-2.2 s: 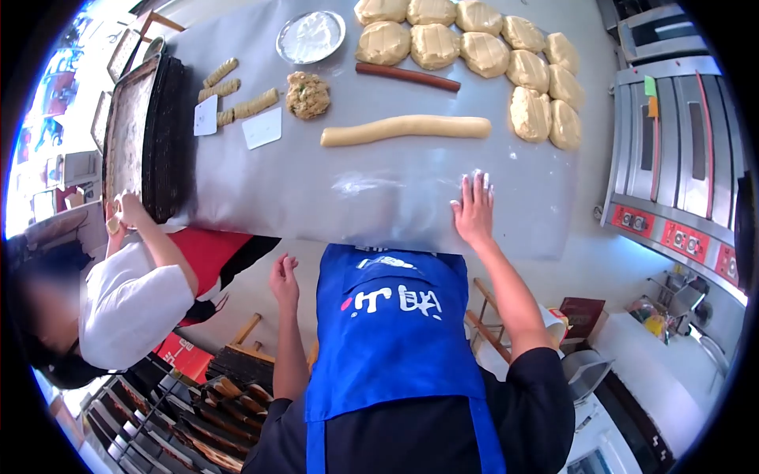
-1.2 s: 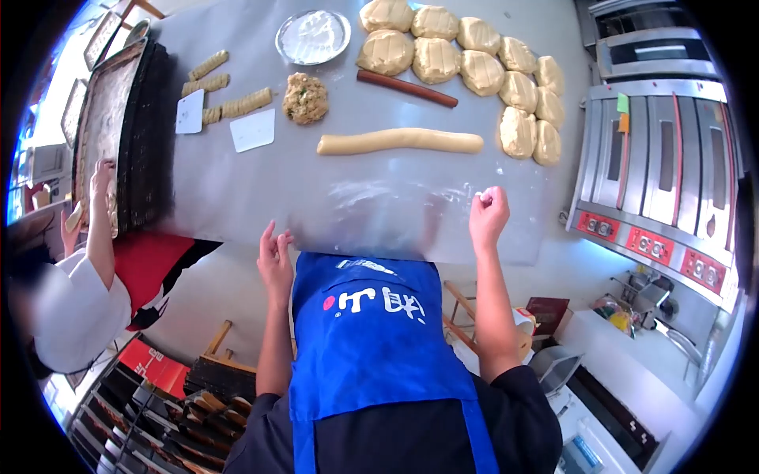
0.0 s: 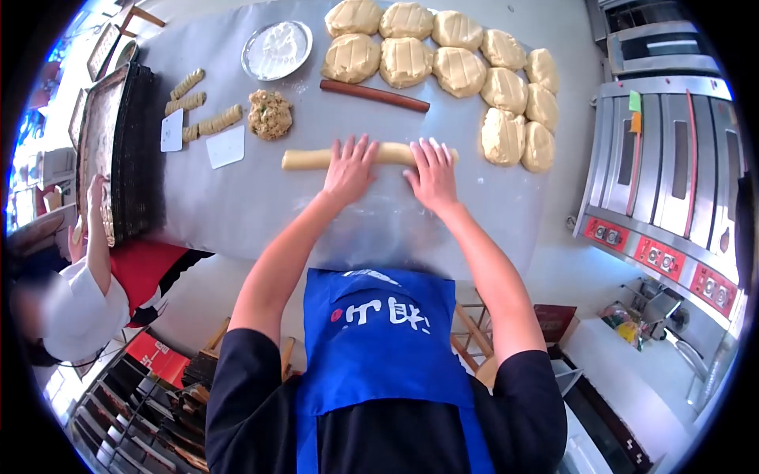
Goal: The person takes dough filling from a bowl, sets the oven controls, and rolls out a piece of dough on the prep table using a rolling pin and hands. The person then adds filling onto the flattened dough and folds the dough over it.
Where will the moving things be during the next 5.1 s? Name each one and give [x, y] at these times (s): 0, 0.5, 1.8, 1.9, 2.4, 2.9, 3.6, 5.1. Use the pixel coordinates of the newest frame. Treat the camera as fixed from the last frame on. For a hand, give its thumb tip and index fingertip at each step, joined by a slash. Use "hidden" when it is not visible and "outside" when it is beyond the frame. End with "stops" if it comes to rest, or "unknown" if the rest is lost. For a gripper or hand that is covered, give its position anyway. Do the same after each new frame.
long piece of dough: [372, 153] [365, 186] [371, 206] stops
left hand: [375, 174]/[374, 144] [330, 201]/[323, 168] [386, 221]/[383, 199] [367, 221]/[361, 197] [316, 221]/[302, 197] [315, 223]/[305, 186] [401, 226]/[405, 194] [370, 224]/[348, 183]
right hand: [409, 172]/[415, 146] [386, 201]/[390, 172] [436, 226]/[446, 200] [440, 229]/[448, 202] [439, 229]/[446, 199] [437, 229]/[446, 199] [430, 227]/[437, 199] [387, 178]/[412, 151]

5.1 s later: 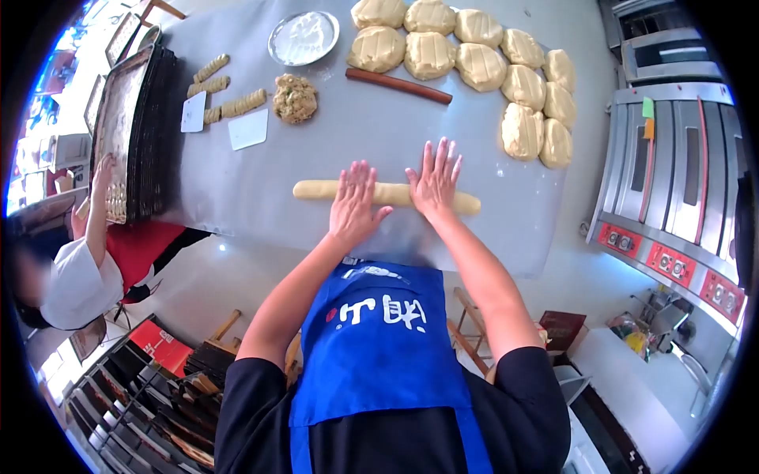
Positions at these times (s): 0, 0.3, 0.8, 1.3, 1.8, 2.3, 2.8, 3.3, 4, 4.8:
long piece of dough: [388, 193] [376, 192] [368, 194] [352, 193] [358, 194] [367, 195] [383, 195] [400, 196] [386, 195] [362, 193]
left hand: [391, 208]/[372, 167] [367, 206]/[344, 166] [328, 209]/[312, 173] [234, 242]/[228, 229] [245, 231]/[236, 217] [336, 209]/[326, 177] [389, 208]/[386, 175] [435, 219]/[440, 186] [309, 197]/[289, 187] [286, 190]/[279, 179]
right hand: [409, 164]/[435, 139] [382, 169]/[404, 140] [333, 171]/[355, 140] [290, 215]/[293, 173] [297, 224]/[298, 182] [343, 222]/[356, 180] [412, 216]/[436, 186] [457, 222]/[470, 200] [461, 216]/[472, 196] [317, 209]/[304, 172]

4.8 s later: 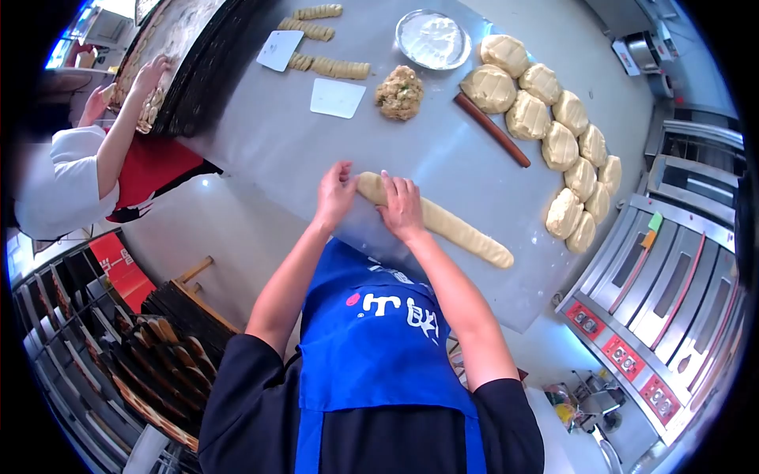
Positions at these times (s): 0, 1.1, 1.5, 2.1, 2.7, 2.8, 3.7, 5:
long piece of dough: [436, 218] [453, 226] [470, 239] [471, 240] [445, 224] [445, 224] [476, 240] [455, 228]
brown wooden rolling pin: [493, 129] [493, 129] [493, 129] [493, 129] [486, 134] [487, 146] [496, 244] [444, 219]
left hand: [358, 180]/[352, 165] [412, 223]/[416, 194] [474, 261]/[488, 234] [470, 248]/[473, 216] [404, 235]/[399, 222] [407, 237]/[402, 222] [505, 228]/[512, 201] [446, 198]/[443, 167]
right hand: [377, 210]/[385, 171] [430, 242]/[456, 219] [484, 268]/[506, 253] [515, 260]/[526, 251] [498, 161]/[510, 144] [501, 172]/[509, 160] [522, 240]/[541, 231] [465, 214]/[489, 197]

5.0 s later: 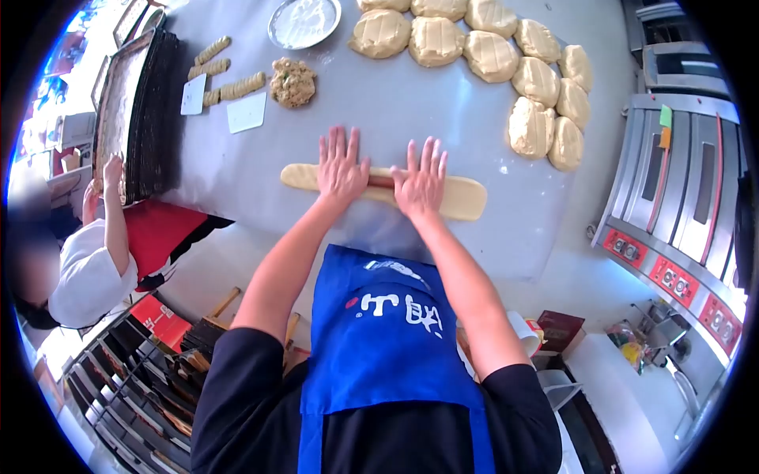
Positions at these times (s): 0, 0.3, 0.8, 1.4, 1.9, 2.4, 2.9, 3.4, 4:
long piece of dough: [384, 186] [376, 184] [369, 185] [368, 188] [356, 185] [344, 178] [352, 184] [369, 187] [402, 201]
brown wooden rolling pin: [379, 181] [376, 189] [366, 200] [359, 205] [330, 176] [329, 163] [326, 185] [324, 196] [414, 208]
left hand: [367, 159]/[351, 130] [367, 174]/[351, 141] [314, 180]/[295, 161] [282, 171]/[271, 159] [304, 145]/[274, 121] [310, 123]/[278, 96] [308, 173]/[289, 133] [313, 191]/[307, 157] [397, 220]/[397, 205]
right hand: [392, 167]/[413, 140] [389, 182]/[410, 155] [393, 209]/[396, 197] [387, 216]/[385, 203] [330, 164]/[355, 135] [335, 139]/[361, 113] [330, 175]/[358, 148] [337, 182]/[358, 155] [445, 219]/[447, 212]

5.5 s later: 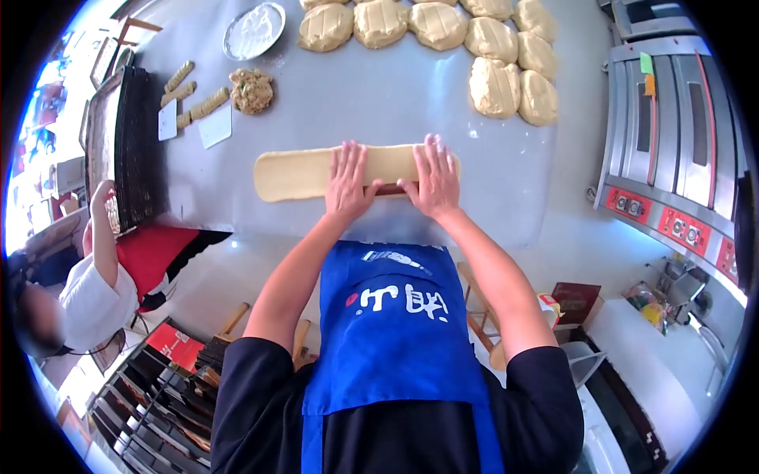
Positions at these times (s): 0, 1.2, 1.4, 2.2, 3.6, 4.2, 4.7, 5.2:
long piece of dough: [358, 169] [367, 169] [355, 170] [343, 171] [341, 170] [329, 178] [315, 184] [327, 178]
brown wooden rolling pin: [390, 188] [416, 185] [419, 196] [306, 154] [373, 175] [313, 183] [276, 187] [296, 178]
left hand: [377, 174]/[357, 142] [397, 158]/[376, 132] [402, 201]/[397, 177] [296, 141]/[273, 114] [289, 299]/[281, 299] [274, 307]/[272, 304] [264, 314]/[264, 308] [265, 317]/[266, 310]
right hand: [405, 173]/[427, 140] [434, 159]/[451, 132] [432, 199]/[440, 175] [317, 138]/[330, 106] [364, 196]/[341, 174] [308, 205]/[290, 180] [273, 202]/[258, 182] [307, 198]/[287, 179]

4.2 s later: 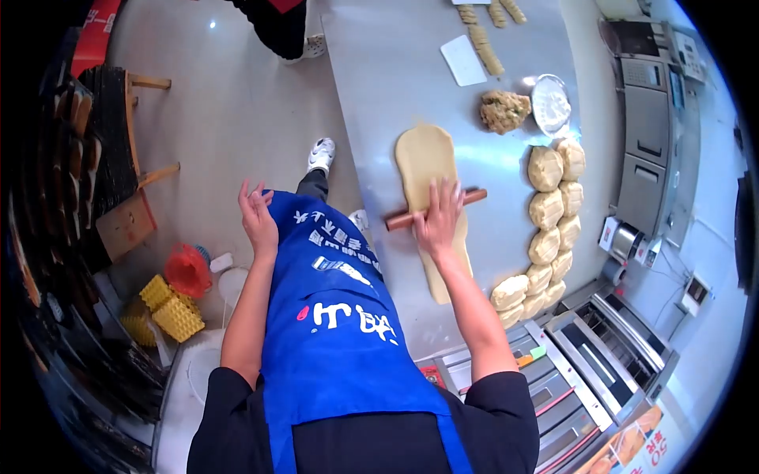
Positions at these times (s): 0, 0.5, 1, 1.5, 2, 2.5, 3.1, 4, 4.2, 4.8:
long piece of dough: [434, 213] [439, 214] [438, 215] [427, 207] [423, 205] [427, 202] [423, 213] [421, 212] [424, 213] [420, 205]
brown wooden rolling pin: [436, 209] [427, 170] [436, 186] [443, 223] [450, 249] [457, 284] [451, 315] [466, 301] [487, 307] [495, 300]
left hand: [256, 192]/[249, 179] [237, 181]/[236, 169] [235, 186]/[235, 174] [266, 198]/[264, 183] [310, 196]/[305, 175] [347, 215]/[341, 190] [438, 276]/[451, 259] [449, 264]/[469, 241] [439, 258]/[446, 231] [379, 223]/[378, 211]
right hand: [413, 208]/[431, 179] [407, 166]/[423, 140] [419, 204]/[434, 178] [422, 212]/[444, 188] [435, 212]/[458, 194] [445, 258]/[470, 240] [457, 317]/[479, 312] [465, 306]/[483, 301] [490, 295]/[502, 287] [476, 214]/[479, 195]

